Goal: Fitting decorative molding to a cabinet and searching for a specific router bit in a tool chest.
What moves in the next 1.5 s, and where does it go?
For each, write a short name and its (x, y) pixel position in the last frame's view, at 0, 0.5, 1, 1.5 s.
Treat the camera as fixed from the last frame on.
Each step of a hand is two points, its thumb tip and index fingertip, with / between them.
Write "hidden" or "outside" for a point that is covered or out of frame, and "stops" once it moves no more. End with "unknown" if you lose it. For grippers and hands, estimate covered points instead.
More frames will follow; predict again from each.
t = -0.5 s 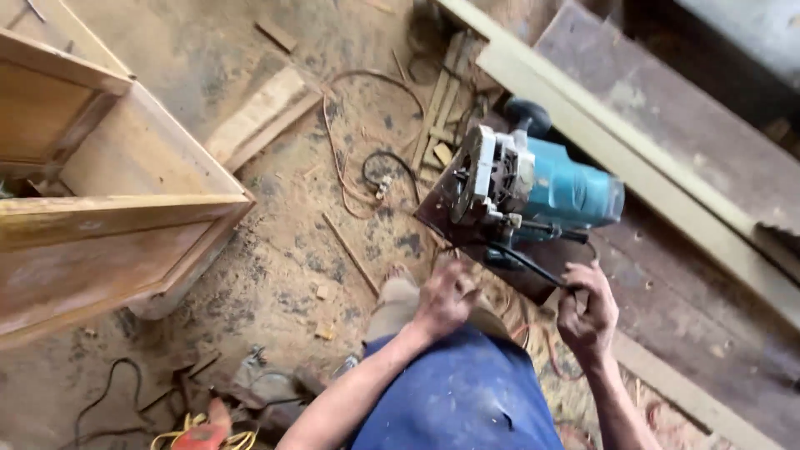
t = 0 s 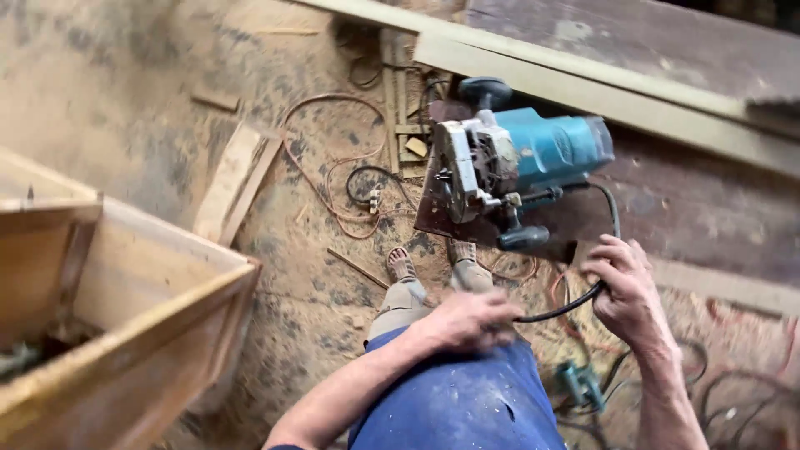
teal plunge router: (515, 160) (523, 158) (567, 182) (580, 146)
black router power cord: (581, 300) (599, 230) stops
left hand: (500, 322)/(510, 299) (427, 268)/(430, 260) (461, 132)/(474, 127) (444, 175)/(459, 180)
right hand: (599, 278)/(584, 267) (508, 229)/(521, 210) (586, 195)/(611, 173) (605, 106)/(612, 110)

